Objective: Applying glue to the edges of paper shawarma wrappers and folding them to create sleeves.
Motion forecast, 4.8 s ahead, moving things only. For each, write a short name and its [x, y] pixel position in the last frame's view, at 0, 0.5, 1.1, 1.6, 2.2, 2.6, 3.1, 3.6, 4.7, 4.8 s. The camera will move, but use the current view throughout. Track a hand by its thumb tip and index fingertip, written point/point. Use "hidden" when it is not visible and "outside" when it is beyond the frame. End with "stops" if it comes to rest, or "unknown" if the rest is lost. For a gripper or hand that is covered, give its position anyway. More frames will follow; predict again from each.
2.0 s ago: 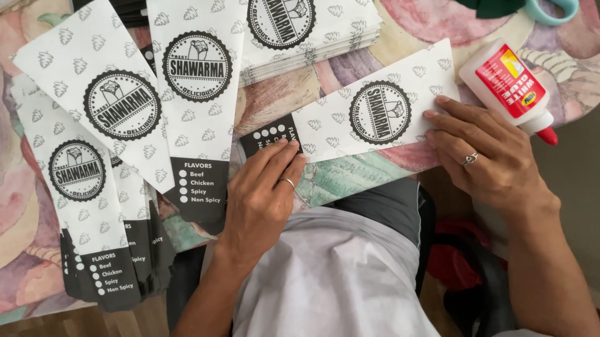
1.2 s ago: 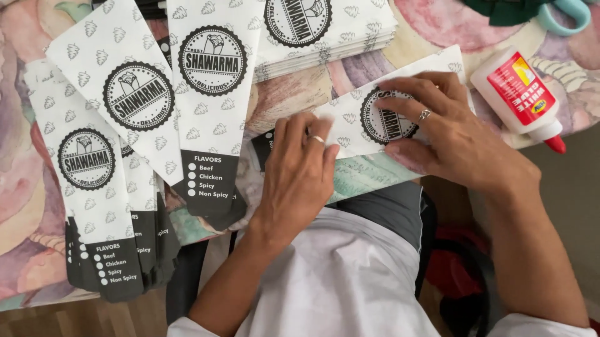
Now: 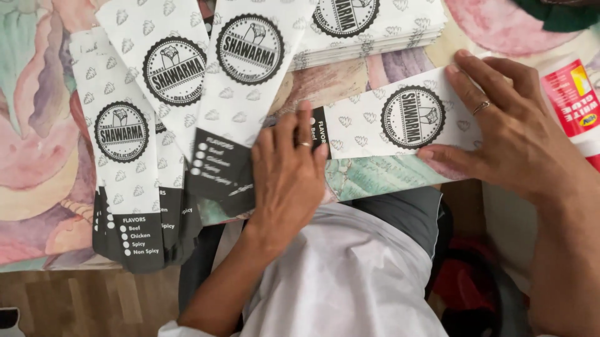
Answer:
shawarma paper wrapper: [392, 122] [390, 120] [391, 123] [405, 127] [405, 129] [402, 127] [402, 127] [407, 133] [398, 127] [397, 125]
shawarma paper sleeve: hidden hidden hidden hidden hidden hidden hidden hidden [452, 60] [486, 71]
left hand: [326, 148]/[304, 103] [332, 144]/[333, 110] [357, 161]/[358, 141] [341, 160]/[368, 158] [343, 163]/[366, 160] [357, 164]/[363, 157] [360, 157]/[364, 152] [402, 145]/[422, 104] [316, 152]/[293, 116] [308, 147]/[294, 117]
right hand: [430, 160]/[451, 70] [425, 161]/[455, 69] [428, 194]/[439, 147] [575, 134]/[588, 123] [526, 160]/[513, 157] [500, 160]/[497, 159] [491, 152]/[490, 148] [488, 159]/[487, 76] [481, 152]/[481, 61] [487, 142]/[489, 92]

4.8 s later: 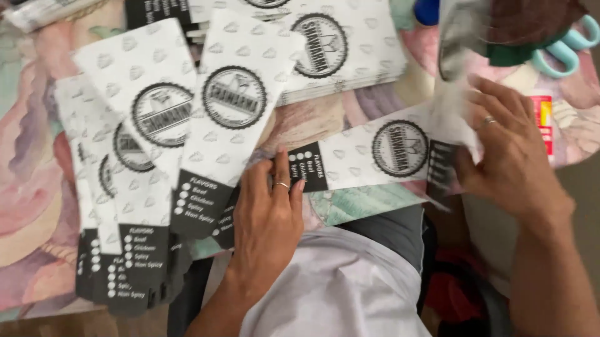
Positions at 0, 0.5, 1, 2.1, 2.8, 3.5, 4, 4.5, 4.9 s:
shawarma paper wrapper: [380, 153] [370, 209] stops
shawarma paper sleeve: [452, 103] [520, 48] [472, 95] [404, 104] [298, 129] [93, 206] [149, 170] [167, 167] [160, 165]
loose pile of shawarma sleeves: [141, 178] [145, 177] [148, 154] [139, 169] [148, 169] [133, 177] [136, 178] [150, 180] [142, 185]
left hand: [299, 178]/[285, 151] [222, 150]/[137, 132] [189, 142]/[103, 118] [97, 173]/[20, 157] [109, 170]/[51, 155] [100, 200]/[67, 176] [89, 222]/[92, 196] [99, 219]/[82, 195] [81, 213]/[85, 197]
right hand: [460, 164]/[456, 121] [466, 87]/[438, 93] [476, 126]/[487, 132] [385, 131]/[375, 117] [323, 152]/[314, 146] [169, 273]/[135, 258] [173, 223]/[141, 191] [185, 189]/[189, 186] [181, 211]/[166, 157]

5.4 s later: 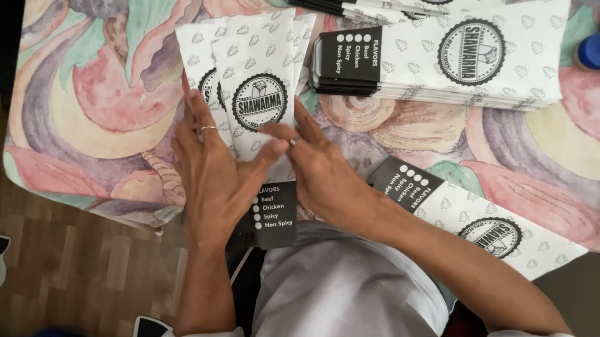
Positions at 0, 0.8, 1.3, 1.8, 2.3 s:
loose pile of shawarma sleeves: [246, 126] [249, 125] [249, 118] [245, 96] [250, 86]
thick stack of shawarma wrappers: [442, 58] [450, 59] [448, 60] [450, 63] [455, 62]
left hand: [286, 144]/[192, 93] [291, 148]/[234, 83] [279, 148]/[222, 67] [281, 114]/[215, 40] [287, 108]/[230, 38]
right hand: [298, 155]/[272, 135] [341, 73]/[338, 54] [349, 104]/[351, 11] [356, 102]/[361, 20] [356, 99]/[361, 19]

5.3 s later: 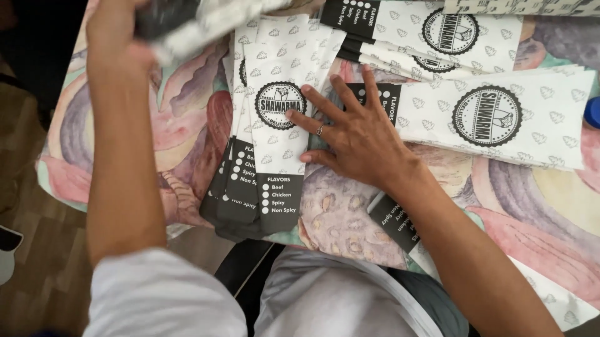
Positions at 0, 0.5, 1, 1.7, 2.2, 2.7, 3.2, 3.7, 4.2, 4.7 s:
shawarma paper wrapper: [431, 253] [431, 253] [431, 253] [463, 254] [468, 234] [470, 233] [481, 231] [486, 234] stops
right hand: [300, 161]/[283, 111] [299, 164]/[283, 111] [335, 91]/[333, 56] [408, 161]/[403, 74] [425, 144]/[434, 58] [518, 288]/[517, 276] outside outside outside outside

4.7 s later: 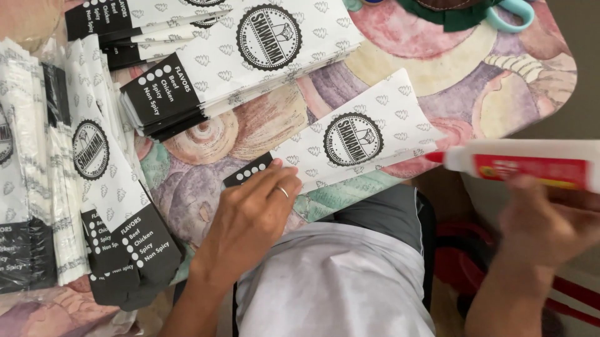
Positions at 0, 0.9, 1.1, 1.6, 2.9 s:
white glue bottle with red tip: [525, 164] [449, 167] [365, 184] [305, 198] [445, 194]
left hand: [292, 187]/[293, 184] [285, 161]/[280, 165] [286, 161]/[283, 165] [286, 164]/[285, 166] [276, 236]/[254, 203]
right hand: [522, 166]/[563, 171] [447, 170]/[494, 164] [360, 194]/[397, 167] [313, 213]/[331, 187] [458, 191]/[451, 144]

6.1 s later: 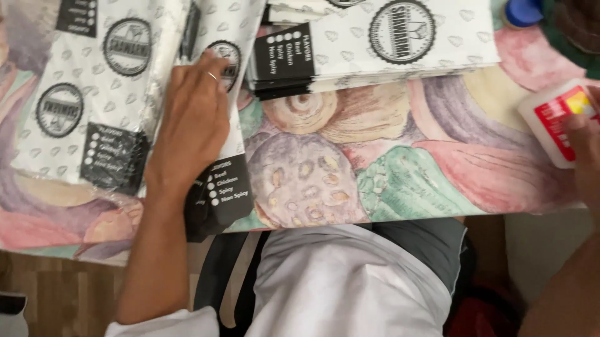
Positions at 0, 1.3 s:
loose pile of shawarma sleeves: [220, 117] [213, 92]
left hand: [221, 86]/[228, 61] [325, 92]/[332, 57]
right hand: [573, 116]/[583, 89] [561, 120]/outside

